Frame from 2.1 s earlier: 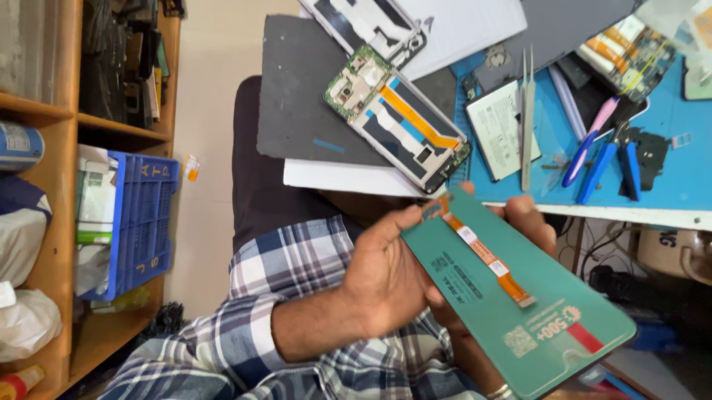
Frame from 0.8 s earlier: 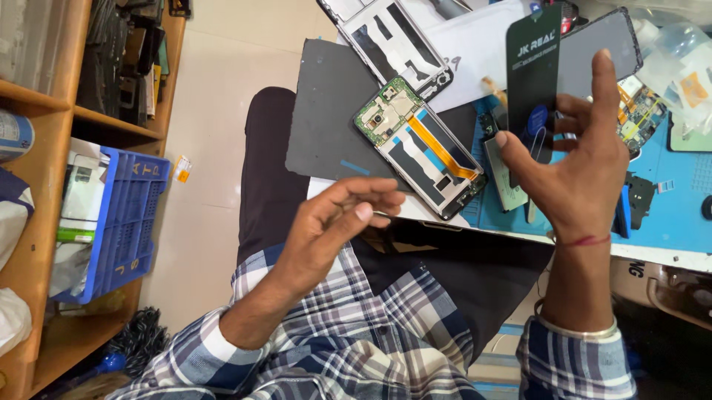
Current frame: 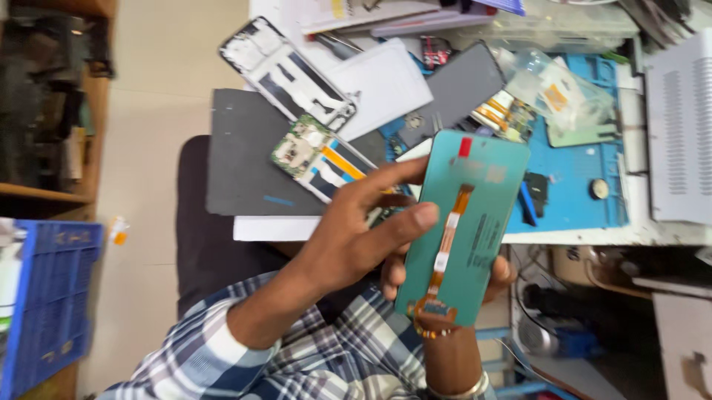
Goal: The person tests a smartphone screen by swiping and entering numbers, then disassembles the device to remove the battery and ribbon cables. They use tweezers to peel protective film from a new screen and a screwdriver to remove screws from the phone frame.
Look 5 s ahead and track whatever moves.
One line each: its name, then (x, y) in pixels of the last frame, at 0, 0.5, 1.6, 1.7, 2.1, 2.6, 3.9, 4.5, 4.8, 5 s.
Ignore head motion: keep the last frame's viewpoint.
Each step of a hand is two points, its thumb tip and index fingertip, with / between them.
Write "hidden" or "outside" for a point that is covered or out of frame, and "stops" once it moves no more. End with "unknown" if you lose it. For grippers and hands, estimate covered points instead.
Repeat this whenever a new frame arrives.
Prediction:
teal-backed replacement phone screen: (462, 228) (386, 259) (360, 240) (360, 241) (362, 243) (353, 246) (336, 239) (358, 288) (366, 295) (366, 291)
small red pull tab: (464, 148) (377, 171) (379, 194) (379, 194) (377, 192) (386, 187) (444, 90) stops
left hand: (430, 216)/(436, 185) (392, 219)/(440, 172) (381, 244)/(401, 215) (381, 244)/(402, 210) (382, 240)/(401, 220) (389, 233)/(385, 141) (346, 220)/(367, 140) (353, 285)/(420, 241) (356, 293)/(415, 248) (359, 277)/(408, 228)
right hand: (507, 263)/(435, 230) (450, 263)/(376, 247) (380, 202)/(407, 137) (380, 202)/(408, 138) (375, 202)/(406, 135) (382, 192)/(388, 160) (433, 206)/(441, 194) (454, 313)/(428, 213) (416, 339)/(344, 298) (424, 321)/(342, 306)

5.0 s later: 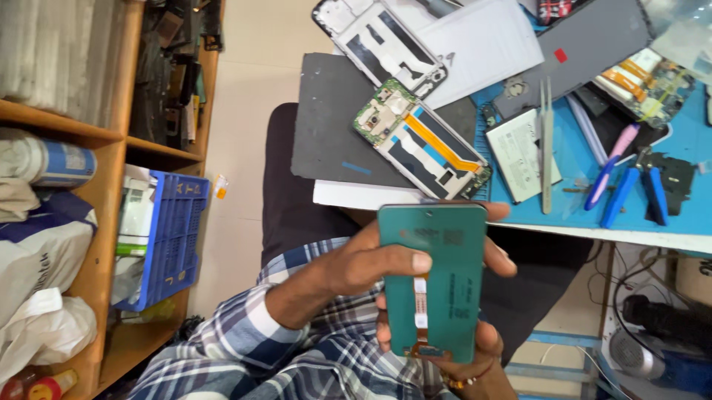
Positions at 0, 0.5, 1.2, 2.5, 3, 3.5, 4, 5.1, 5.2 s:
teal-backed replacement phone screen: (432, 281) (430, 212) (498, 53) (506, 75) stops
black and red glue tube: (554, 9) (554, 9) (554, 9) outside (571, 199) (545, 244) (495, 235) (490, 227) (489, 233)
black glue tube cap: hidden hidden hidden hidden (520, 182) (500, 225) (458, 221) stops
left hand: (426, 266)/(490, 217) (439, 189)/(463, 171) (371, 261)/(394, 226) (381, 252)/(402, 226) (527, 197)/(536, 162) (507, 239)/(515, 221) (462, 235)/(472, 217) (459, 235)/(464, 210) (459, 236)/(466, 212)
right hand: (493, 322)/(403, 289) (497, 235)/(441, 217) (511, 57)/(511, 63) outside (577, 213)/(569, 201) (528, 246)/(518, 239) (489, 244)/(474, 233) (486, 243)/(497, 213) (484, 249)/(493, 215)

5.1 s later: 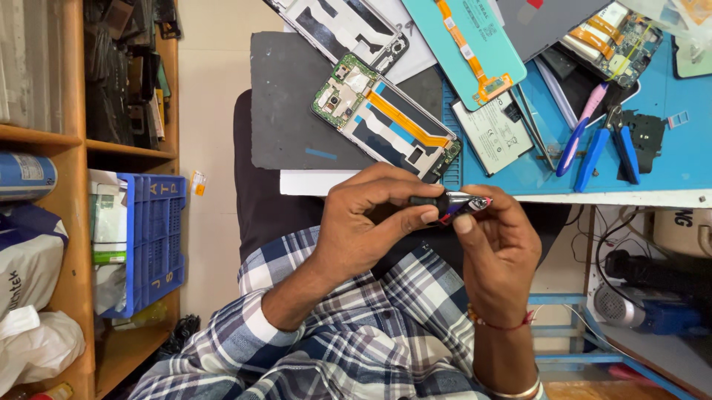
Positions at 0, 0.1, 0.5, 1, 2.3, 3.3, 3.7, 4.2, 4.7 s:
black and red glue tube: (463, 207) (462, 213) (468, 223) (484, 218) (470, 229) (477, 239) (525, 217) (471, 124) (481, 104)
black glue tube cap: (423, 201) (426, 204) (436, 210) (324, 131) (302, 126) stops
left hand: (432, 217)/(435, 191) (432, 219)/(436, 193) (433, 217)/(435, 202) (340, 142)/(331, 131) (383, 194)/(375, 187) (401, 210)/(391, 213) (384, 238)/(363, 232) (370, 169)/(357, 108) (372, 156)/(342, 69)
right hand: (462, 223)/(471, 191) (460, 230)/(468, 194) (447, 233)/(453, 199) (494, 232)/(472, 197) (469, 245)/(460, 206) (481, 256)/(479, 215) (526, 233)/(515, 200) (451, 131)/(479, 106) (462, 103)/(487, 81)

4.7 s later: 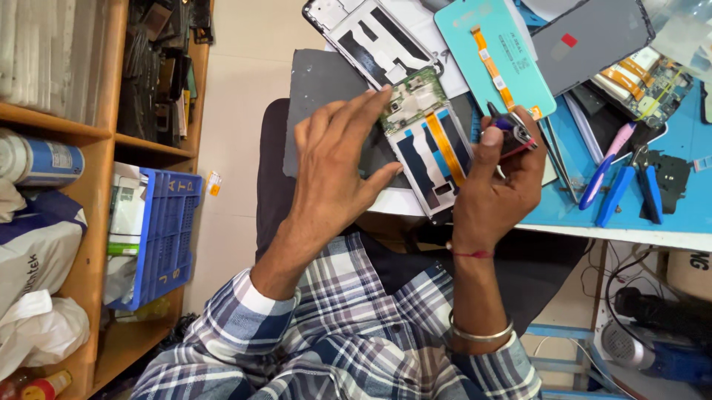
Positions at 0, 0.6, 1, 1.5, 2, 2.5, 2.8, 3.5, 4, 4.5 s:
black and red glue tube: (511, 132) (495, 198) (438, 254) (486, 230) (454, 203) (443, 217) (447, 211) (430, 206) stops
phone frame with green circuit board and orange ribbon: (428, 139) (418, 137) (395, 155) (429, 207) (432, 213) (411, 222) (405, 216) stops
left hand: (400, 172)/(383, 90) (418, 170)/(378, 100) (341, 158)/(399, 99) (355, 180)/(455, 143) (363, 199)/(443, 176) (327, 203)/(449, 168) (314, 210)/(437, 165) (318, 212)/(435, 166) (320, 209)/(429, 161) (327, 208)/(434, 160)
right hand: (492, 130)/(517, 110) (473, 203)/(513, 173) (409, 251)/(456, 215) (452, 228)/(499, 183) (422, 211)/(465, 173) (407, 227)/(452, 188) (414, 215)/(440, 195) (402, 211)/(429, 196) stops

